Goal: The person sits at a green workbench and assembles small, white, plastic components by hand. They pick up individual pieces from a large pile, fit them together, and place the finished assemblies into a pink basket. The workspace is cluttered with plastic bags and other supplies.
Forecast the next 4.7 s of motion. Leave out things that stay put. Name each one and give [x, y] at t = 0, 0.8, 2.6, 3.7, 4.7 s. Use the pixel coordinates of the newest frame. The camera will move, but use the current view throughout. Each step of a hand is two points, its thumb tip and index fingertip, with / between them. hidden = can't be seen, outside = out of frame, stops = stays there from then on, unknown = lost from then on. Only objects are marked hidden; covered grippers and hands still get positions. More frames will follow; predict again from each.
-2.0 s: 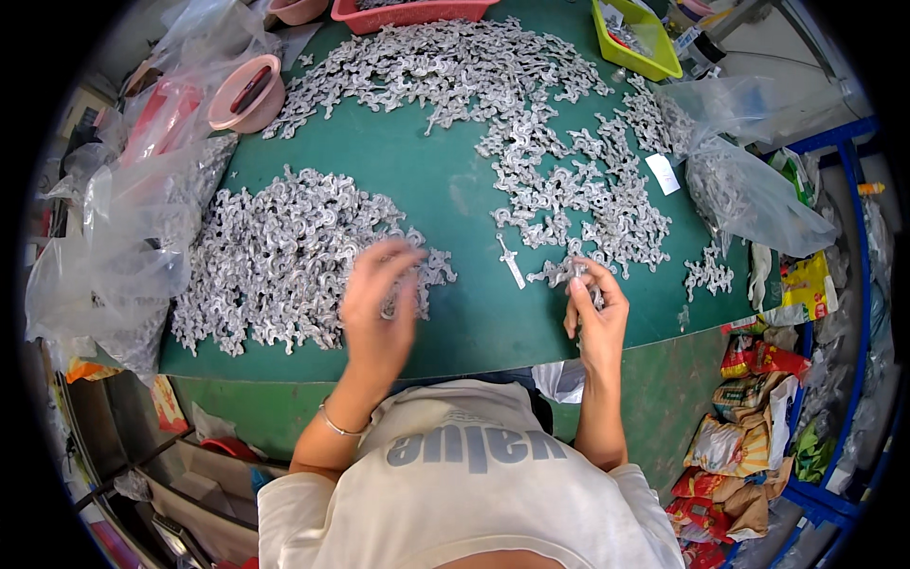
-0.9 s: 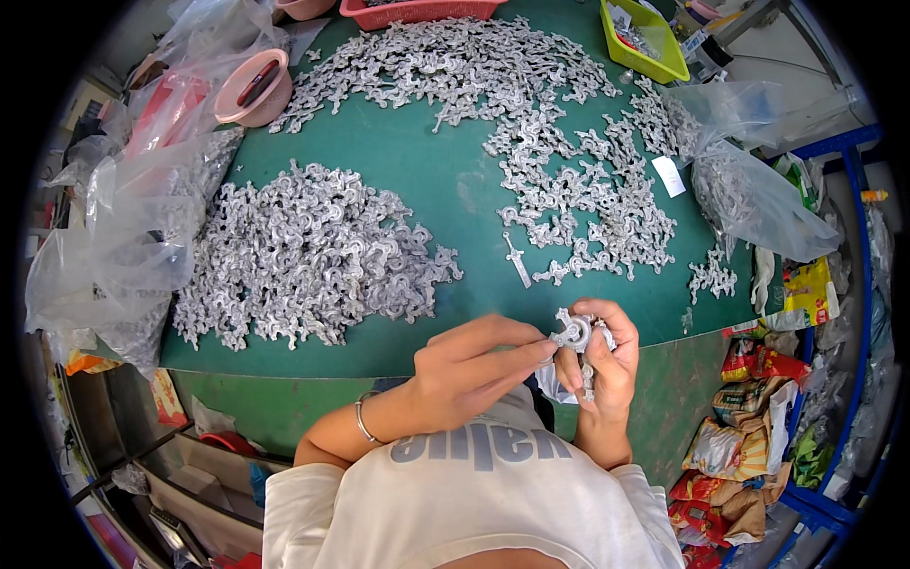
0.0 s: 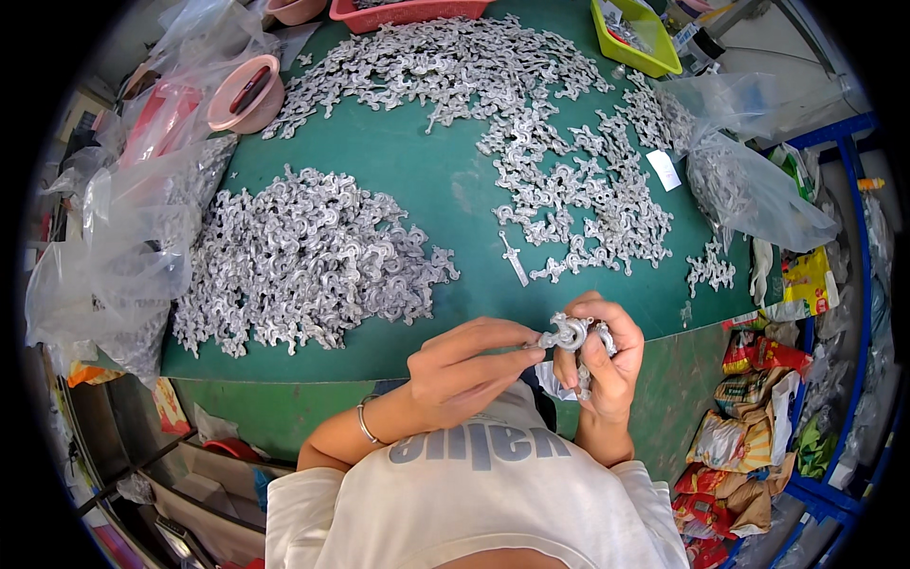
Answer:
handful of small silvery-white parts: [597, 349] [581, 298] [579, 375] stops
small silvery-white ornate part: [552, 269] [548, 278] [572, 341] stops
left hand: [518, 362]/[535, 348] [437, 295]/[445, 273] [548, 380]/[543, 350] [548, 378]/[545, 348] [542, 360]/[543, 328]
right hand: [593, 337]/[571, 312] [557, 283]/[557, 284] [607, 310]/[568, 333] [610, 312]/[583, 342] [612, 315]/[583, 337]

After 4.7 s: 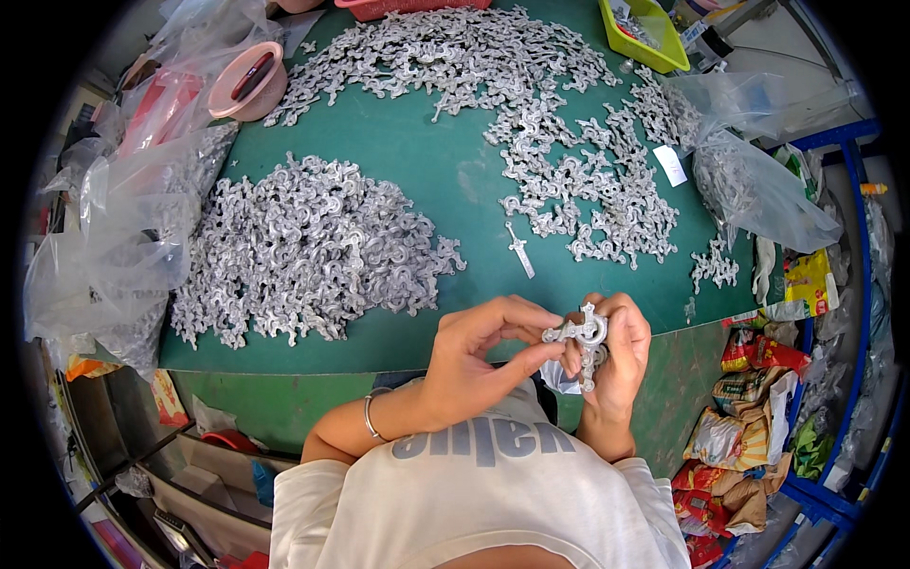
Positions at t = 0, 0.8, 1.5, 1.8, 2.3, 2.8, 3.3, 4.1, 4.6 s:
handful of small silvery-white parts: [589, 367] [588, 372] [582, 359] [585, 350] [605, 303] [597, 301] [618, 327] [590, 305] [554, 301]
small silvery-white ornate part: hidden hidden hidden hidden hidden [556, 253] [583, 293] hidden hidden
left hand: [551, 354]/[554, 321] [563, 387]/[558, 355] [553, 336]/[548, 335] [574, 362]/[570, 346] [517, 237]/[509, 220] [547, 267]/[556, 230] [559, 306]/[580, 273] [386, 288]/[401, 253] [360, 255]/[344, 228]
right hand: [623, 309]/[593, 331] [622, 302]/[586, 338] [619, 295]/[591, 313] [619, 290]/[586, 305] [629, 263]/[612, 278] [596, 278]/[587, 259] [602, 308]/[603, 298] [567, 288]/[562, 273] [526, 297]/[521, 282]

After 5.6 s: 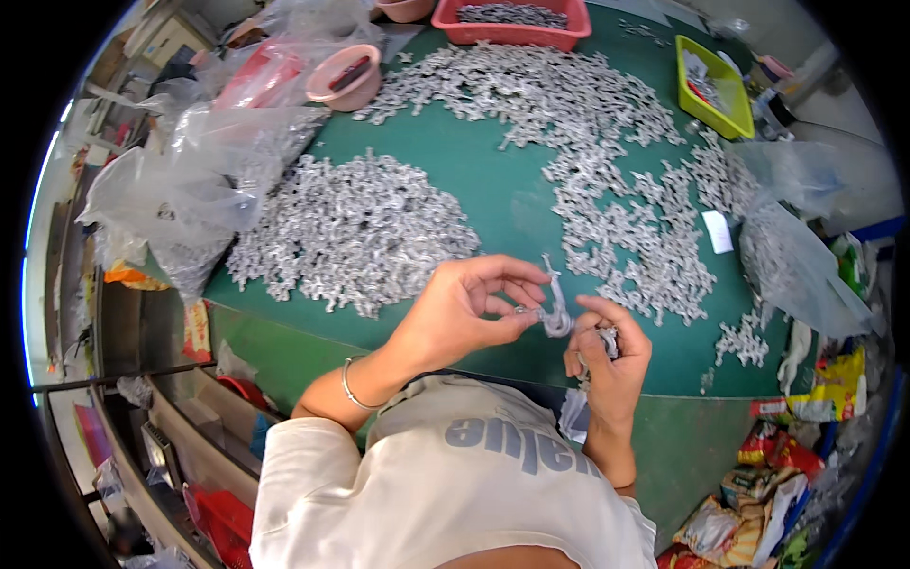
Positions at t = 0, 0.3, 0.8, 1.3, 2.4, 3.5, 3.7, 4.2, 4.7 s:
handful of small silvery-white parts: [603, 346] [628, 383] [564, 389] [492, 318] [534, 324] [630, 335] [644, 336] [640, 367] [637, 383]
small silvery-white ornate part: [556, 317] [599, 352] [536, 361] [421, 269] hidden hidden hidden hidden hidden
small silvery-white ornate part: hidden hidden hidden hidden hidden [622, 292] [624, 301] [610, 328] [607, 335]
left hand: [530, 322]/[545, 280] [573, 343]/[581, 319] [495, 374]/[508, 344] [402, 282]/[399, 256] [484, 282]/[496, 262] [561, 324]/[577, 295] [577, 325]/[596, 290] [591, 330]/[611, 303] [582, 338]/[607, 312]
right hand: [580, 330]/[580, 305] [623, 356]/[621, 351] [578, 358]/[567, 354] [496, 283]/[491, 275] [513, 319]/[525, 300] [629, 311]/[637, 304] [632, 317]/[627, 320] [609, 354]/[620, 343] [600, 363]/[624, 353]

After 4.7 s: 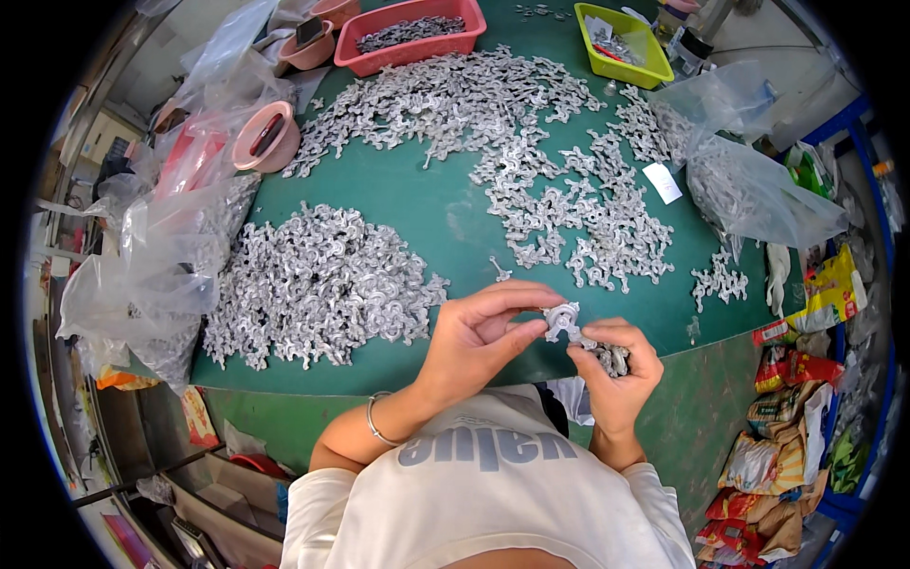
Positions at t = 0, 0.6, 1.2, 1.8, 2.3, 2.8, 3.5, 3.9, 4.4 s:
handful of small silvery-white parts: [610, 358] [613, 362] [587, 365] [608, 317] [593, 324] [587, 319] [613, 329] [616, 344] [606, 382]
small silvery-white ornate part: hidden hidden hidden hidden [533, 245] [534, 241] [574, 291] [573, 304] [578, 335]
left hand: [538, 331]/[554, 299] [539, 333]/[554, 302] [537, 313]/[551, 312] [526, 272]/[524, 239] [513, 251]/[516, 235] [520, 231]/[524, 228] [543, 274]/[554, 280] [543, 285]/[557, 286] [571, 301]/[586, 311]
right hand: [567, 349]/[587, 333] [564, 357]/[592, 336] [599, 325]/[587, 340] [621, 285]/[612, 271] [594, 286]/[589, 280] [579, 286]/[577, 277] [590, 309]/[597, 294] [580, 330]/[599, 314] [546, 379]/[585, 359]

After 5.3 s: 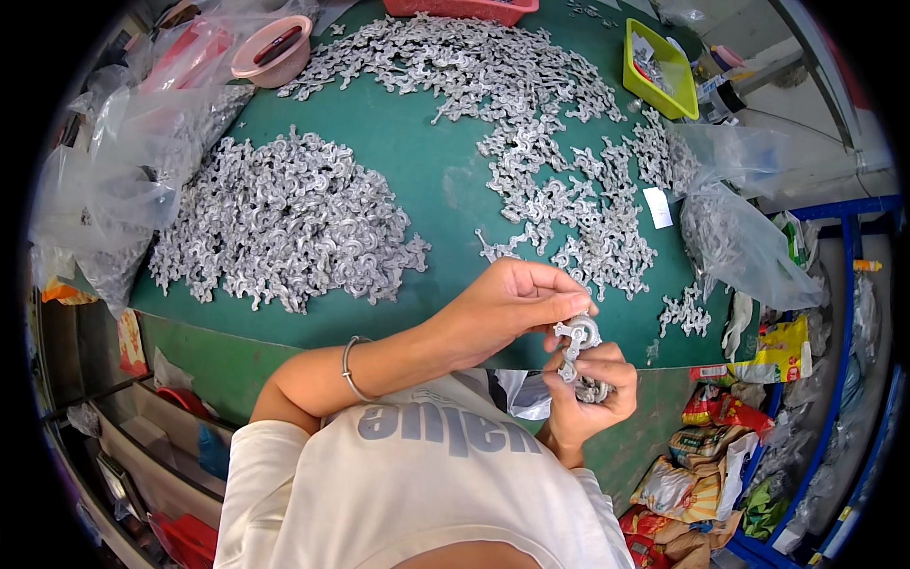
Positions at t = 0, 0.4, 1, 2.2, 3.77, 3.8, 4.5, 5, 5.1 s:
handful of small silvery-white parts: [591, 390] [570, 313] [528, 271] [542, 360] [577, 358] [578, 359] [594, 355] [618, 356] [620, 359]
small silvery-white ornate part: hidden [510, 253] [502, 254] [524, 296] [565, 333] [566, 334] [572, 338] [597, 336] [600, 338]
left hand: [581, 302]/[590, 313] [439, 229]/[444, 223] [420, 231]/[415, 209] [514, 277]/[522, 269] [531, 359]/[555, 298] [531, 360]/[556, 299] [531, 373]/[559, 307] [555, 370]/[581, 307] [557, 371]/[582, 309]
right hand: [533, 371]/[577, 365] [537, 306]/[556, 275] [522, 268]/[530, 255] [542, 309]/[511, 309] [569, 350]/[565, 310] [570, 352]/[565, 310] [577, 353]/[566, 313] [600, 353]/[588, 312] [603, 354]/[591, 313]

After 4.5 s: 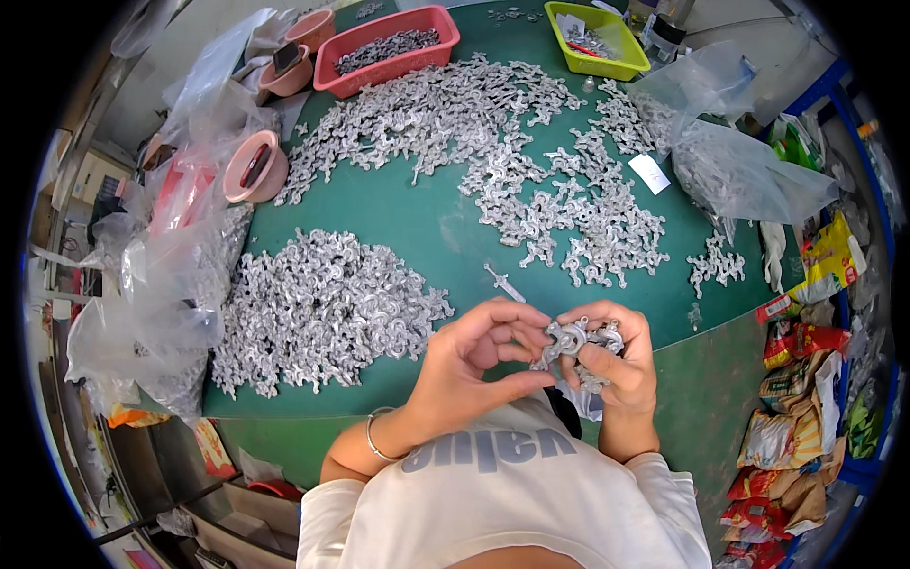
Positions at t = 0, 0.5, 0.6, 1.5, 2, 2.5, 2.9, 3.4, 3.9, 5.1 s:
handful of small silvery-white parts: [600, 349] [622, 342] [625, 344] [622, 333] [620, 334] [626, 352] [624, 349] [656, 351] [660, 353] [651, 358]
small silvery-white ornate part: [564, 341] [585, 331] [588, 333] [589, 328] [586, 322] [594, 340] [591, 336] [637, 329] [636, 340] [622, 347]
left hand: [544, 383]/[547, 317] [565, 374]/[567, 310] [568, 374]/[569, 312] [557, 337]/[562, 328] [553, 336]/[556, 319] [570, 369]/[574, 298] [571, 368]/[581, 308] [616, 364]/[622, 301] [622, 386]/[620, 314] [606, 385]/[605, 318]
right hand: [582, 352]/[561, 318] [602, 345]/[582, 311] [605, 345]/[584, 311] [607, 318]/[603, 317] [602, 318]/[597, 307] [628, 339]/[606, 322] [627, 330]/[602, 316] [661, 343]/[639, 300] [669, 350]/[639, 309] [653, 355]/[623, 316]

